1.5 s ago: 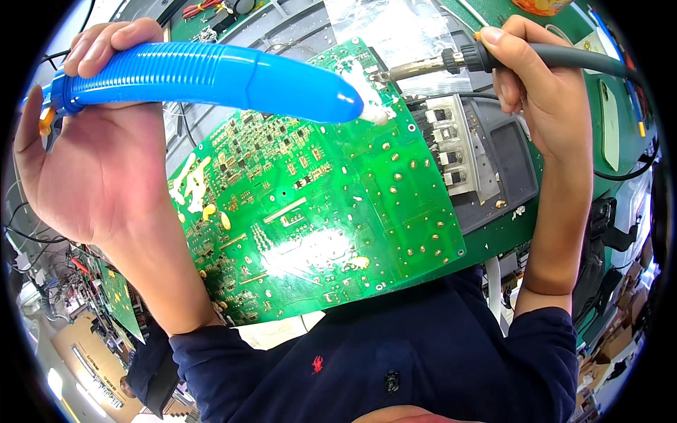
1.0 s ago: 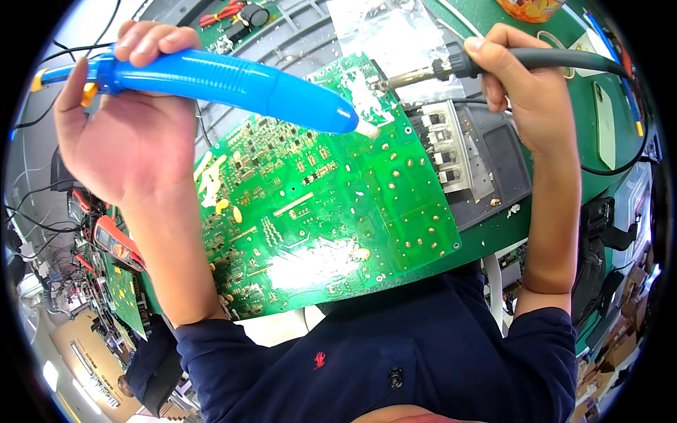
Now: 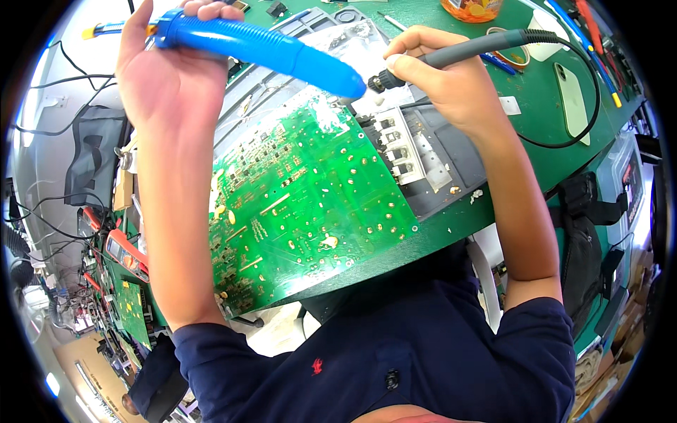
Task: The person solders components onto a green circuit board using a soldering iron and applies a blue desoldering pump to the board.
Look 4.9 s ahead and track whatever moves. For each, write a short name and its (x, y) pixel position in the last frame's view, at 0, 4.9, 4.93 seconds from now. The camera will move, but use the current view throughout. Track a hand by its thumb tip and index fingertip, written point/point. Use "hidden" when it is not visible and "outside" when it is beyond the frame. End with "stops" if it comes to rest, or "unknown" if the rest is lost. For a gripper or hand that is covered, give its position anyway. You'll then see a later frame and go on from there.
blue desoldering pump: (238, 42) (288, 108) (288, 108)
left hand: (150, 8)/(186, 4) (136, 151)/(150, 123) (133, 155)/(147, 126)
right hand: (392, 61)/(392, 62) (422, 47)/(412, 47) (421, 46)/(410, 47)

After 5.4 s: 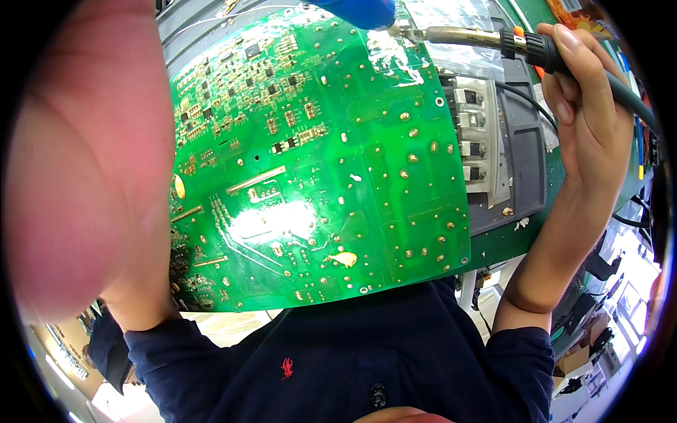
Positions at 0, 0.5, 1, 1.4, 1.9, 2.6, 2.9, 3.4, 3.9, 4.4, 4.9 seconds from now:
blue desoldering pump: (341, 8) outside hidden hidden hidden hidden (75, 67) outside outside outside outside
soldering iron with dark grey handle: (537, 50) (535, 49) (534, 52) (532, 52) (530, 48) (529, 45) (527, 47) (598, 49) (579, 75) (562, 98) (562, 99)
right hand: (567, 42)/(539, 25) (560, 37)/(534, 30) (553, 27)/(560, 58) (538, 30)/(551, 66) (537, 25)/(549, 63) (530, 26)/(538, 55) (536, 27)/(542, 59) unknown

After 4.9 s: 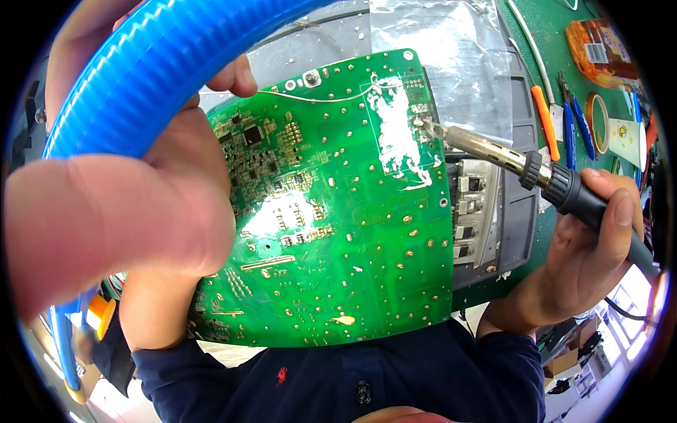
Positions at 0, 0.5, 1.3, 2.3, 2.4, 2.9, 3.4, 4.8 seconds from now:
soldering iron with dark grey handle: (564, 187) (566, 185) (567, 183) (564, 182) (562, 181) (562, 181) (562, 181) (629, 151)
right hand: (624, 198)/(585, 171) (627, 186)/(585, 155) (626, 183)/(584, 153) stops

